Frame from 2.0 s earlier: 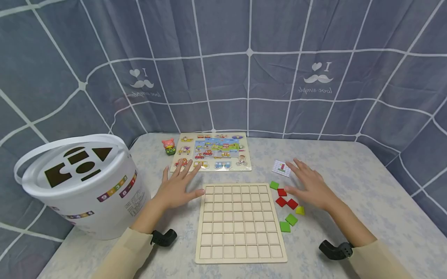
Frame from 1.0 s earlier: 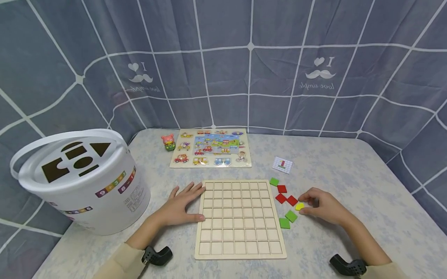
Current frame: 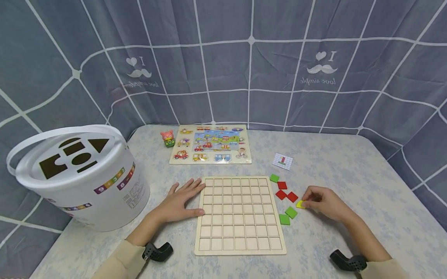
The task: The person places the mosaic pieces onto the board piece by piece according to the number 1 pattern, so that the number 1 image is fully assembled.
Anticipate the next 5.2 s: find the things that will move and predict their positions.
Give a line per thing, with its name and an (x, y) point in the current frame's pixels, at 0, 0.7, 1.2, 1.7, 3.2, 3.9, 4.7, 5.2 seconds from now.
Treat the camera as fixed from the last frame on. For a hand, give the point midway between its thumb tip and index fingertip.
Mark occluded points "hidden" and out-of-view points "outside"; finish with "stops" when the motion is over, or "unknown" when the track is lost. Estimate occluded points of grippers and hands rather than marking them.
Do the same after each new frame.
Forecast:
yellow triangular mosaic piece: (300, 205) (298, 203) (287, 198) (271, 194) (238, 188) (230, 188) (227, 191) (227, 191)
right hand: (301, 204) (299, 202) (287, 196) (271, 193) (237, 186) (228, 185) (225, 189) (225, 189)

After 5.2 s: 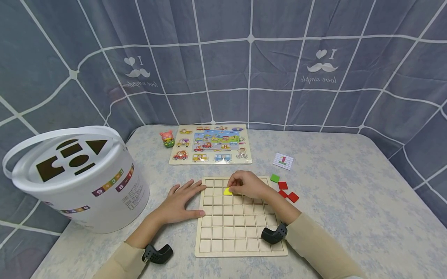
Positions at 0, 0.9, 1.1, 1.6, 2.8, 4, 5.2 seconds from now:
right hand: (226, 190) (227, 189) (229, 187) (238, 187) (263, 184) (281, 183) (283, 182)

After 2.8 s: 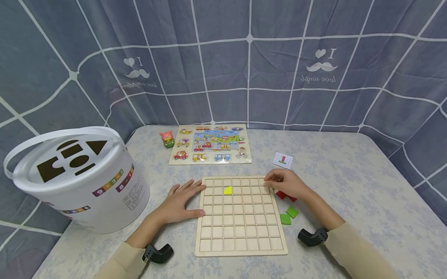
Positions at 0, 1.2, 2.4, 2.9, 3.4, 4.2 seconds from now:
red square mosaic piece: (282, 185) (282, 185) (283, 183) (279, 182) (270, 182) (257, 183)
right hand: (263, 183) (281, 183) (283, 182) (279, 181) (270, 181) (257, 182)

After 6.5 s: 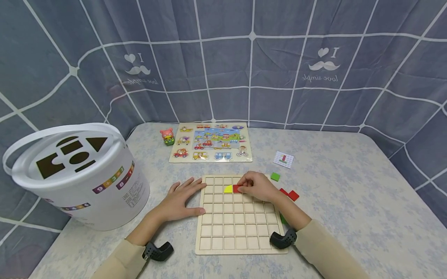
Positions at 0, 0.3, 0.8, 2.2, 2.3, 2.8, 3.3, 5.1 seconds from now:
right hand: (235, 189) (236, 188) (238, 187) (280, 184) (282, 184) (288, 188) (290, 192) (292, 191)

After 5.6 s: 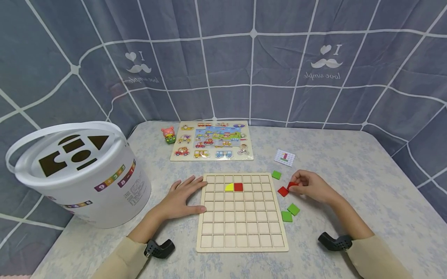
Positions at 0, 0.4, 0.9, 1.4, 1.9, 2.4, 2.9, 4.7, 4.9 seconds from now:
red square mosaic piece: (293, 185) (287, 186) (277, 185) (269, 186) (264, 187) (256, 189) (249, 191) (239, 196) (239, 196)
right hand: (289, 187) (283, 187) (275, 186) (267, 187) (260, 188) (252, 190) (245, 192) (236, 194) (237, 195)

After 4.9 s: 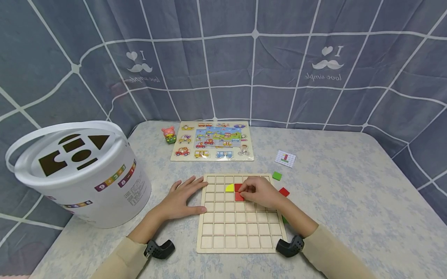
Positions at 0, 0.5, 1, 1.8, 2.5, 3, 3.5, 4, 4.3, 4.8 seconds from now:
right hand: (237, 195) (238, 196) (240, 192) (257, 189) (270, 184) (278, 185) (283, 187) (281, 191) stops

